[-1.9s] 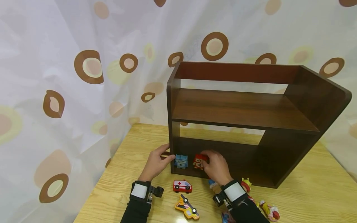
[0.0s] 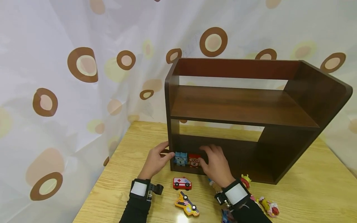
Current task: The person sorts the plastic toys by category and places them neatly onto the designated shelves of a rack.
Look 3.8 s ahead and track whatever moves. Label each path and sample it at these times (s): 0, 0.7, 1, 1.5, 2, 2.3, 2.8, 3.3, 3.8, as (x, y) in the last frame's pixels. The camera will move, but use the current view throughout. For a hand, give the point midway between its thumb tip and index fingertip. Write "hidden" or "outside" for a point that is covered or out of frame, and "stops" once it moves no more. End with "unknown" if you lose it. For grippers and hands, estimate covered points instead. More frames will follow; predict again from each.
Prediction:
yellow toy truck: (187, 204) (187, 204) (187, 204) (182, 204) (184, 204) (185, 201) (192, 190) (215, 164) (216, 160)
right hand: (203, 152) (191, 178) (187, 200) (185, 205) (189, 203) (189, 200) (195, 186) (217, 162) (219, 159)

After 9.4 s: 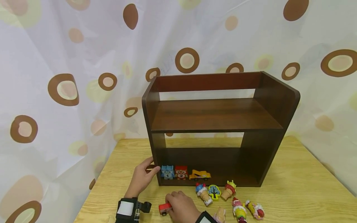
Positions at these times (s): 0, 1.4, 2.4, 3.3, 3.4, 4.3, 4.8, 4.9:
red and white toy ambulance: (166, 209) (208, 163) (227, 165) (218, 172) stops
right hand: (173, 205) (211, 162) (230, 163) (222, 170) (221, 170) (221, 169) (218, 164) (217, 165)

